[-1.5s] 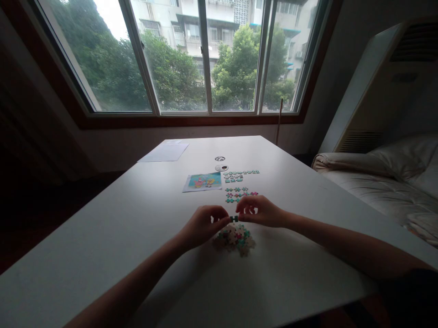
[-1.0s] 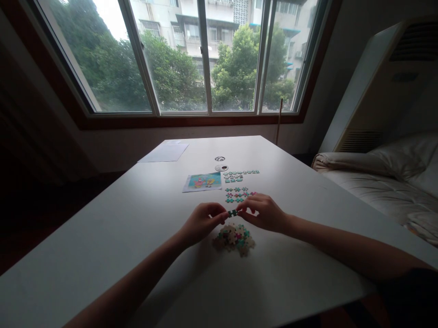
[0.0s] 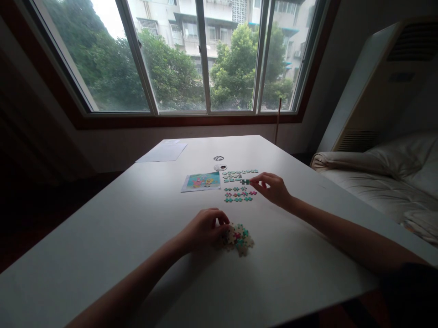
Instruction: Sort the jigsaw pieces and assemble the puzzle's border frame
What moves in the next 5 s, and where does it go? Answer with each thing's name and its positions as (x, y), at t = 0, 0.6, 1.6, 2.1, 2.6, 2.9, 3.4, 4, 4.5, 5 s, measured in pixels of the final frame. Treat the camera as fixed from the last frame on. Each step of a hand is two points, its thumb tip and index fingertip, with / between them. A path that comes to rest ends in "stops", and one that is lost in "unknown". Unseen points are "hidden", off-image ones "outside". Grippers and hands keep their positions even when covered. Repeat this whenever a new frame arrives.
teal jigsaw piece: (245, 182) (253, 188) stops
green jigsaw edge piece: hidden hidden (228, 213) (230, 213) (230, 211) (238, 196) (247, 181) stops
left hand: (227, 227)/(228, 227) (227, 228)/(228, 228) (226, 213)/(223, 216) (227, 215)/(224, 218) (227, 218)/(227, 214) (223, 216)/(225, 209) (219, 221)/(230, 225) (225, 226)/(233, 228) (220, 221)/(230, 223) (223, 221)/(230, 223)
right hand: (252, 184)/(251, 183) (256, 188)/(255, 188) (241, 204)/(241, 204) (235, 214)/(235, 215) (236, 212)/(235, 212) (244, 197)/(243, 197) (254, 184)/(252, 182) (254, 181)/(253, 181) (251, 181)/(250, 181) (249, 180)/(249, 180)

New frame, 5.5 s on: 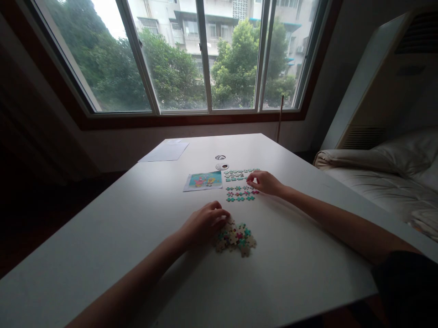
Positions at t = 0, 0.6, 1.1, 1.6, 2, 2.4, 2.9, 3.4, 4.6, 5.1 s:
green jigsaw edge piece: hidden (230, 211) (234, 213) (232, 205) (234, 203) (249, 182) (249, 181) (258, 181) (254, 176) (254, 176)
left hand: (225, 221)/(231, 219) (226, 210)/(227, 215) (233, 218)/(232, 220) (234, 208)/(228, 215) (233, 212)/(229, 217) (219, 215)/(221, 219) stops
right hand: (250, 183)/(248, 184) (242, 209)/(240, 208) (235, 212)/(237, 213) (237, 212)/(240, 208) (241, 205)/(240, 204) (256, 185)/(255, 185) (256, 184)/(255, 183) (263, 181)/(261, 180) (253, 198)/(246, 199) (244, 231)/(239, 227)

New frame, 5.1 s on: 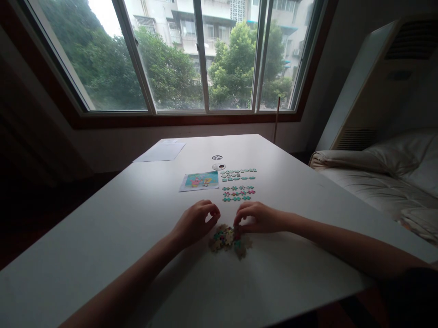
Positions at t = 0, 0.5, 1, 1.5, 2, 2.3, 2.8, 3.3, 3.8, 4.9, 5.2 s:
teal jigsaw piece: (236, 229) (234, 216) (232, 219) (228, 213) (230, 215) (246, 185) (249, 186) (255, 199) (254, 199) hidden hidden
left hand: (216, 215)/(218, 219) (233, 227)/(231, 223) (234, 225)/(230, 222) (226, 219)/(228, 212) (228, 220)/(231, 213) (220, 216)/(226, 213) (218, 225)/(232, 226) (219, 222)/(228, 221) (216, 220)/(226, 219) (217, 221)/(225, 215) (216, 222)/(218, 216)
right hand: (241, 233)/(236, 228) (241, 217)/(240, 217) (238, 224)/(236, 221) (238, 217)/(235, 213) (237, 215)/(237, 214) (252, 190)/(251, 189) (254, 188)/(254, 189) (260, 198)/(259, 200) (257, 199)/(255, 199) (247, 212)/(245, 212) (246, 212)/(244, 212)

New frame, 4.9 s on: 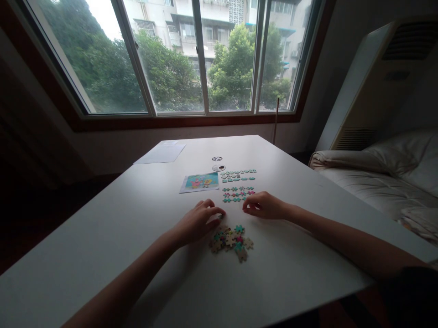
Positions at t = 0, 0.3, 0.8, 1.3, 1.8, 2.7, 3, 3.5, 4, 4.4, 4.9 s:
pale green jigsaw edge piece: (222, 218) (219, 216) (228, 214) (232, 215) (243, 195) (247, 182) (243, 173) (238, 174) (241, 175) stops
multicolored jigsaw edge piece: hidden hidden hidden hidden hidden hidden hidden (214, 222) (218, 209) (227, 221) (228, 220)
left hand: (218, 221)/(226, 215) (217, 222)/(220, 216) (232, 213)/(227, 206) (238, 216)/(232, 209) (226, 228)/(227, 224) (225, 245)/(223, 240) (223, 234)/(219, 232) (215, 224)/(211, 223) (221, 209)/(215, 207) (222, 211)/(224, 207) (225, 217)/(229, 219)
right hand: (248, 212)/(246, 212) (247, 212)/(245, 212) (237, 219)/(235, 209) (237, 223)/(235, 212) (247, 201)/(246, 192) (251, 187)/(250, 180) (244, 175)/(246, 173) (239, 175)/(240, 174) (238, 194)/(237, 195) (241, 214)/(238, 215) (242, 214)/(238, 214)

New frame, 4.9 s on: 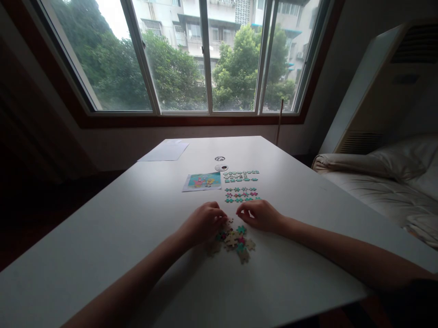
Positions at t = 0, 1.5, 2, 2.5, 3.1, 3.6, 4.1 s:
multicolored jigsaw edge piece: (229, 221) (231, 211) (237, 202) (252, 183) (254, 182) (252, 181) (250, 176)
green patterned jigsaw edge piece: hidden hidden hidden hidden (232, 233) (231, 228) (227, 222)
left hand: (225, 218)/(229, 221) (232, 209)/(233, 213) (226, 210)/(228, 211) (234, 236)/(231, 230) (230, 234)/(231, 235) (228, 229)/(231, 232) (227, 219)/(227, 225)
right hand: (242, 216)/(239, 216) (233, 219)/(236, 207) (242, 209)/(241, 200) (256, 191)/(257, 183) (258, 189)/(258, 181) (252, 184)/(254, 181) (250, 177)/(251, 176)

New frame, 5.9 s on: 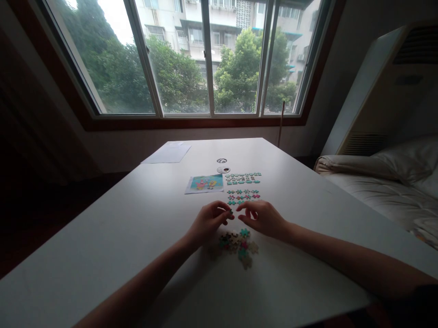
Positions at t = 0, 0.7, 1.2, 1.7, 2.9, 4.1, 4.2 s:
green patterned jigsaw edge piece: (231, 214) (234, 213) (249, 190) (251, 187) (257, 177) stops
teal jigsaw piece: hidden hidden hidden hidden (227, 230) (232, 211) (233, 213)
left hand: (233, 213)/(230, 212) (235, 212)/(232, 212) (228, 231)/(230, 233) (228, 236)/(232, 235) (223, 228)/(224, 233) (229, 211)/(226, 218) (231, 211)/(228, 219)
right hand: (241, 217)/(238, 213) (238, 219)/(237, 210) (253, 197)/(252, 189) (255, 194)/(255, 186) (255, 179)/(256, 177) (238, 216)/(239, 215) (239, 216)/(239, 216)

